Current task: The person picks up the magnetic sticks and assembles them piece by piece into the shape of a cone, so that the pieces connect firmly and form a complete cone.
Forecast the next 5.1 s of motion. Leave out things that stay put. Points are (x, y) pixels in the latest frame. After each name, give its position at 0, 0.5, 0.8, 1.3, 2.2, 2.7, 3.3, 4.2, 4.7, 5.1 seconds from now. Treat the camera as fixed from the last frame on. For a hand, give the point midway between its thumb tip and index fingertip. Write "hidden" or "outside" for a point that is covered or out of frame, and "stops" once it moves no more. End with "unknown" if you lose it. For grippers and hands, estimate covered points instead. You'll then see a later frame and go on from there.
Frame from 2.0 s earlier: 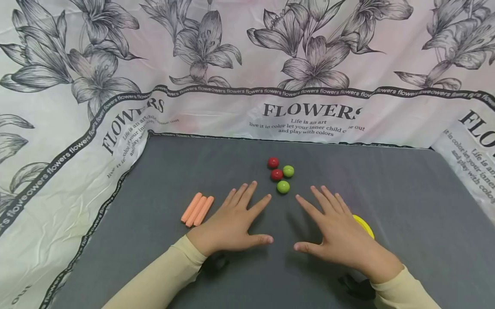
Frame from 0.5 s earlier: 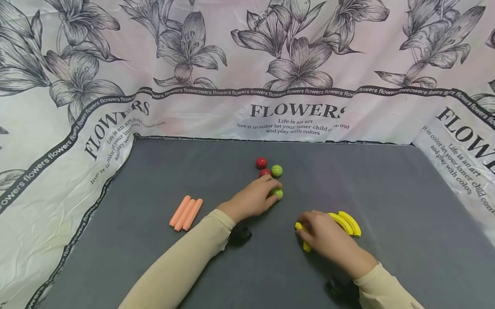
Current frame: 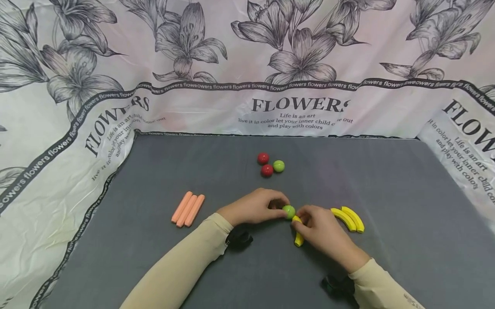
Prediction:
green magnetic ball: (288, 211) (287, 215) (287, 221) (290, 228) (297, 238) hidden hidden hidden hidden hidden
green magnetic ball: (278, 166) (278, 166) (278, 166) (278, 166) (278, 166) (278, 166) (278, 165) (289, 194) (298, 210) (300, 220)
curved yellow magnetic stick: (299, 232) (280, 238) hidden hidden hidden hidden hidden hidden hidden hidden
curved yellow magnetic stick: (345, 218) (345, 218) (345, 218) (337, 213) (311, 227) (296, 233) (293, 227) (291, 226) (293, 229) (291, 234)
left hand: (292, 211) (294, 216) (291, 221) (295, 230) (301, 238) (295, 238) (287, 236) (286, 233) (287, 235) (290, 238)
right hand: (297, 221) (294, 226) (321, 212) (335, 218) (312, 218) (303, 220) (284, 169) (290, 196) (297, 212) (302, 225)

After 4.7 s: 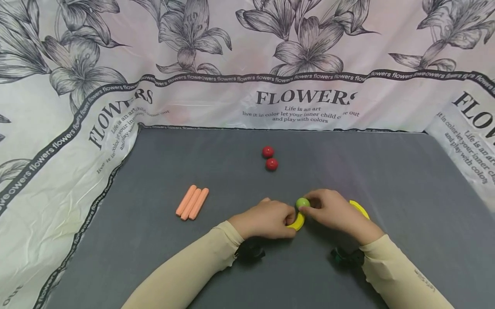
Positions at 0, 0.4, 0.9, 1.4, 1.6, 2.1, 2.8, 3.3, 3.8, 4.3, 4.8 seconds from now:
green magnetic ball: (302, 204) (305, 214) (308, 224) (311, 226) (311, 225) (310, 226) (294, 231) stops
red magnetic ball: (271, 164) (271, 164) (271, 164) (271, 164) (271, 164) (271, 164) (271, 164) (270, 164) (274, 168) (277, 190) (277, 193)
curved yellow magnetic stick: hidden hidden (272, 194) (280, 193) (280, 192) (280, 192) (264, 199) (262, 202) (262, 202) stops
curved yellow magnetic stick: (298, 223) (296, 229) (297, 231) (298, 231) (298, 230) (297, 230) (272, 232) stops
curved yellow magnetic stick: (360, 209) (360, 209) (358, 211) (356, 213) (341, 209) (321, 212) (304, 218) stops
left hand: (292, 229) (295, 232) (292, 233) (297, 232) (297, 232) (297, 231) (273, 198) (271, 200) (270, 199) stops
right hand: (302, 207) (307, 219) (330, 204) (354, 208) (340, 202) (319, 205) (302, 204) (280, 164) (278, 170) (280, 194) (276, 172)

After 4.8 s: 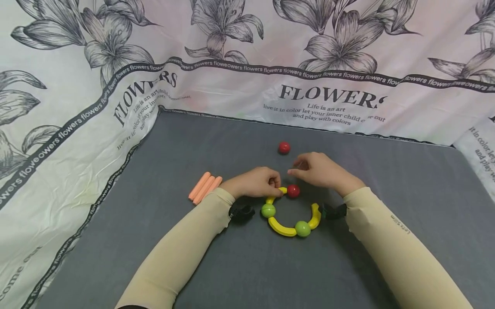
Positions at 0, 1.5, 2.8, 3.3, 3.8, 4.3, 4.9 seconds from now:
green magnetic ball: (268, 210) (268, 210) (271, 216) (266, 225) (259, 230) stops
green magnetic ball: (302, 228) (302, 228) (306, 235) (304, 238) (297, 238) stops
red magnetic ball: (293, 191) (293, 191) (300, 198) (292, 202) (281, 203) stops
curved yellow magnetic stick: (275, 195) (275, 194) (280, 201) (274, 206) (263, 209) stops
curved yellow magnetic stick: (281, 229) (281, 229) (283, 235) (282, 242) (275, 245) stops
curved yellow magnetic stick: (316, 215) (316, 215) (312, 218) (306, 218) (297, 219) stops
straight peach magnetic stick: (200, 185) (200, 185) (200, 185) (200, 185) (207, 173) (284, 187) (286, 192)
left hand: (283, 193) (283, 193) (289, 200) (232, 175) (211, 176) (287, 187) (277, 206)
right hand: (294, 169) (310, 168) (312, 212) (303, 214) (294, 213) stops

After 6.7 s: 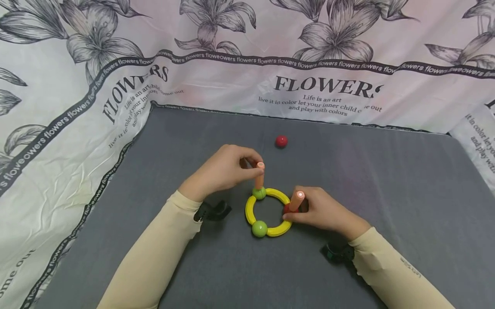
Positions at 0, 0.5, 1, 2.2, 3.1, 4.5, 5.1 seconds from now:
green magnetic ball: (259, 192) (260, 194) (266, 189) (289, 191) stops
green magnetic ball: (259, 228) (259, 228) (249, 218) (255, 190) stops
red magnetic ball: (290, 209) (289, 210) (287, 219) (276, 223) stops
red magnetic ball: (281, 142) (281, 142) (281, 142) (281, 142) (281, 142) (289, 146) (310, 159)
curved yellow magnetic stick: (278, 195) (278, 194) (280, 196) (289, 215) (291, 216) (291, 212) (292, 211)
curved yellow magnetic stick: (249, 210) (249, 210) (249, 199) (272, 183) stops
curved yellow magnetic stick: (280, 229) (280, 229) (268, 229) (257, 212) stops
straight peach magnetic stick: (296, 201) (296, 201) (288, 210) (277, 207) stops
straight peach magnetic stick: (260, 176) (263, 177) (270, 174) (297, 179) stops
straight peach magnetic stick: (201, 186) (201, 186) (201, 186) (222, 182) (259, 178) stops
left hand: (266, 172) (262, 189) (258, 198) (234, 178) (263, 192) stops
right hand: (291, 214) (292, 215) (288, 222) (287, 223) (292, 221) (290, 148) (309, 162)

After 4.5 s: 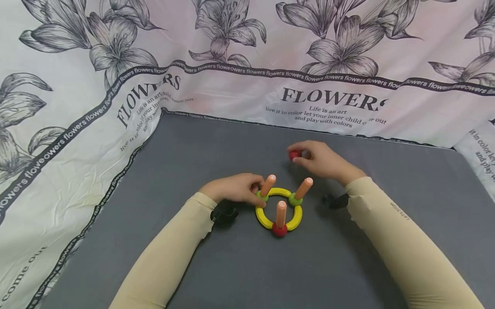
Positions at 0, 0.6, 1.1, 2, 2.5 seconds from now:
red magnetic ball: (295, 154) (316, 168) (305, 174) (289, 176) (288, 178)
straight peach magnetic stick: (268, 185) (268, 185) (267, 186) (275, 186) (278, 184)
left hand: (269, 200) (268, 200) (271, 198) (278, 188) (284, 218)
right hand: (295, 156) (315, 170) (305, 175) (290, 177) (292, 177)

